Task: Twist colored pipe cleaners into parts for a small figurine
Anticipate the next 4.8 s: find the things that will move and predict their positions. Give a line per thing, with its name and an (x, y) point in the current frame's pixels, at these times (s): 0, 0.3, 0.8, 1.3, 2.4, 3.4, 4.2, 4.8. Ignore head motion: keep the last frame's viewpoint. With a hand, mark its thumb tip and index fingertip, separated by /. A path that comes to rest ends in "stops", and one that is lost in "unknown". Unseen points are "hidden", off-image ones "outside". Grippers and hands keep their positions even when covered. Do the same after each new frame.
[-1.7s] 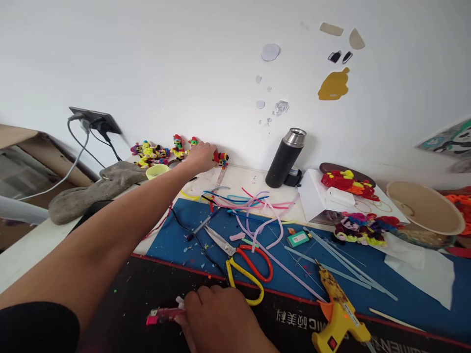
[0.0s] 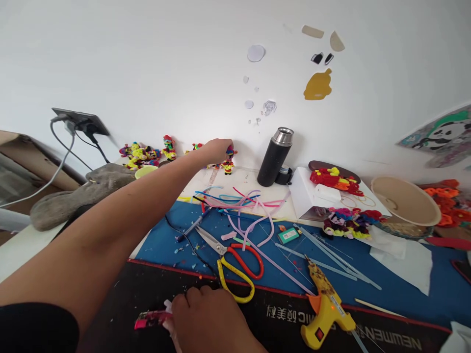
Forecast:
pipe cleaner figurine with black and white face: (200, 163) (200, 163) (200, 163) (200, 163) (212, 166) (211, 161) (213, 157) (215, 157)
left hand: (227, 157)/(232, 151) (227, 155)/(233, 150) (227, 151)/(233, 146) (212, 144)/(215, 140) (208, 170)/(214, 164) (215, 162)/(211, 155) (215, 158)/(213, 148) (210, 151)/(206, 139)

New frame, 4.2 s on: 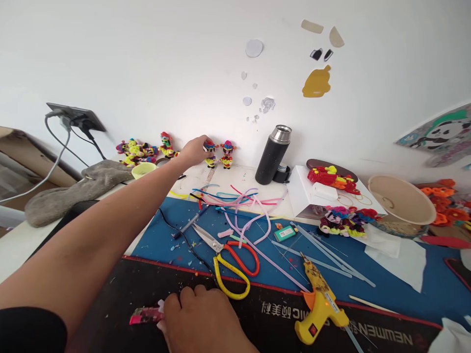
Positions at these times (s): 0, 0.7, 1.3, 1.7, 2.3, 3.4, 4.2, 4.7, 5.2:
pipe cleaner figurine with orange face: hidden hidden (194, 159) (188, 154) (195, 153) (197, 149) stops
pipe cleaner figurine with green face: (166, 145) (166, 145) (166, 145) (166, 145) (166, 145) (166, 145) (166, 145) (164, 145) (177, 146)
left hand: (213, 155)/(211, 146) (208, 149)/(204, 136) (189, 164)/(200, 158) (193, 147)/(189, 145) (200, 144)/(194, 143) (199, 143)/(194, 140) (191, 137)/(186, 139) (172, 143)/(164, 135) (182, 144)/(176, 137)

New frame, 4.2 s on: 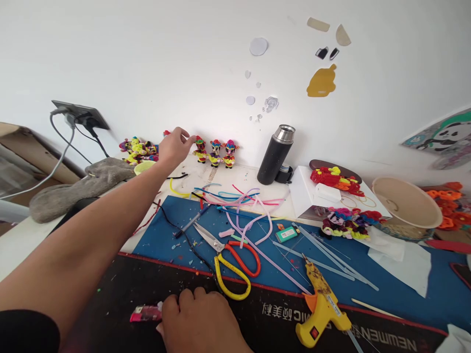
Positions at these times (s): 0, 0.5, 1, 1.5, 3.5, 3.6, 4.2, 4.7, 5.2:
folded pale pink pipe cleaner: (160, 314) (162, 314) (161, 315) (162, 316) (166, 323) stops
pipe cleaner figurine with green face: (166, 134) (166, 143) (180, 145) (184, 147) stops
pipe cleaner figurine with red and blue hat: hidden hidden hidden hidden hidden (159, 139) (168, 144) stops
left hand: (193, 136)/(188, 137) (174, 142)/(166, 134) (184, 142)/(178, 135) (186, 145)/(179, 137) unknown

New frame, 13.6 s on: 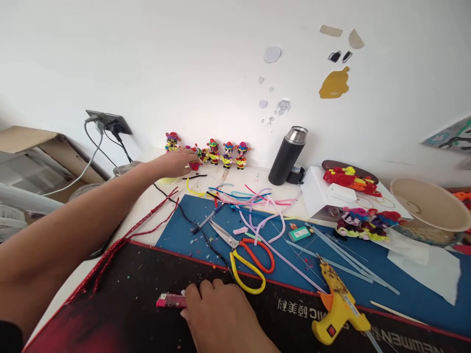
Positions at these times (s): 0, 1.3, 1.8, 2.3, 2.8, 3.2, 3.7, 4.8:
folded pale pink pipe cleaner: (183, 307) (180, 319) (188, 302) (221, 308) (238, 276) (238, 276) (221, 272) (223, 236)
pipe cleaner figurine with red and blue hat: (193, 159) (203, 159) stops
left hand: (193, 169)/(202, 165) (202, 156)/(198, 153) (193, 147)/(187, 141) (198, 172)/(198, 164) (238, 239)/(234, 246) (252, 264)/(245, 244) (240, 256)/(234, 255) (224, 220)/(227, 219)
right hand: (190, 314)/(192, 301) (185, 320)/(187, 302) (193, 306)/(195, 300) (203, 267)/(210, 277) (232, 234)/(233, 241) (235, 231)/(235, 238) (237, 232)/(231, 238) (226, 236)/(221, 247)

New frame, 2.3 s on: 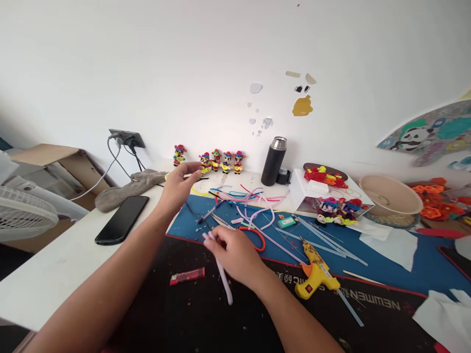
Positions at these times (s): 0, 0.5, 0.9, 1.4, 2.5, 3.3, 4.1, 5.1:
folded pale pink pipe cleaner: (221, 270) (234, 242) (234, 243) (221, 239) (222, 215) (218, 212) stops
left hand: (202, 171)/(202, 166) (232, 213)/(230, 224) (243, 229)/(239, 223) (234, 225)/(231, 229) (222, 201)/(225, 204) (224, 208)/(224, 213) (222, 207)/(222, 211) (221, 204)/(218, 209)
right hand: (207, 240)/(212, 248) (228, 211)/(229, 221) (231, 210)/(231, 219) (232, 208)/(228, 218) (224, 212)/(221, 227) (224, 213)/(221, 227) (220, 218)/(218, 228) (225, 217)/(222, 230)

